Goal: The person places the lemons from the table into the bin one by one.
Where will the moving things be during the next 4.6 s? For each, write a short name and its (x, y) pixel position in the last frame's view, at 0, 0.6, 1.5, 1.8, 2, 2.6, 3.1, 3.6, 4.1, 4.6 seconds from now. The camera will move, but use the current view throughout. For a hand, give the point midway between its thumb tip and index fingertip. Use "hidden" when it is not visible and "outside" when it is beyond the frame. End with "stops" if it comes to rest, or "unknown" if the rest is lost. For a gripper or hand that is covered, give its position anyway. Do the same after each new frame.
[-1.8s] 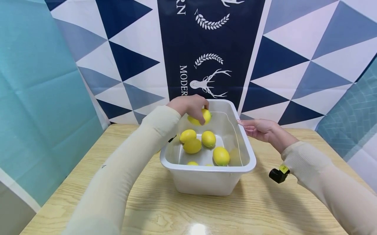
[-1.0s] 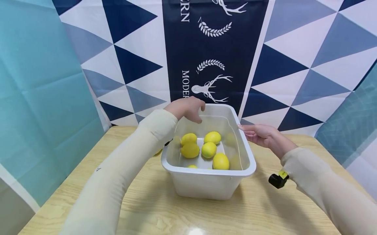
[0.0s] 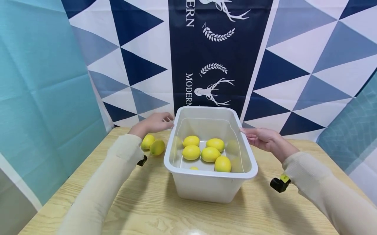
yellow lemon: (157, 148) (157, 148) (159, 147) (160, 150) (160, 152) (159, 156) (159, 152) (154, 141) (157, 136) (160, 129)
left hand: (180, 122) (174, 136) (170, 146) (173, 150) (174, 152) (169, 158) (166, 154) (163, 142) (165, 138) (169, 131)

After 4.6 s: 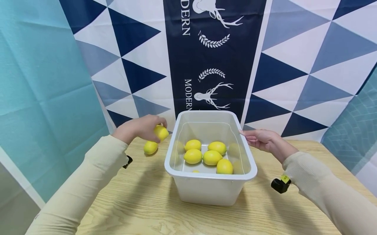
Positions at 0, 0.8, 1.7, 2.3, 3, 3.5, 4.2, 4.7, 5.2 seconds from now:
yellow lemon: (160, 133) (185, 125) (203, 121) (205, 145) stops
left hand: (169, 135) (194, 128) (214, 123) (206, 114) (171, 120) (164, 134) (162, 144) (158, 142) (161, 148)

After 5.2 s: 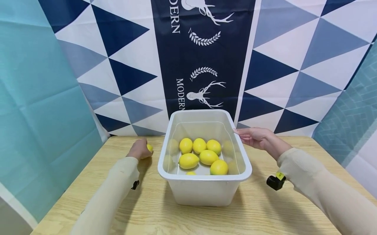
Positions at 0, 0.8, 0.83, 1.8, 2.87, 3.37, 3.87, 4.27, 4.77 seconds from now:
yellow lemon: (147, 149) (149, 148) (149, 148) (149, 142) (153, 132) (155, 124) (160, 119) (169, 115) (184, 111)
left hand: (154, 151) (160, 150) (159, 149) (158, 145) (162, 133) (164, 126) (169, 120) (179, 117) (193, 113)

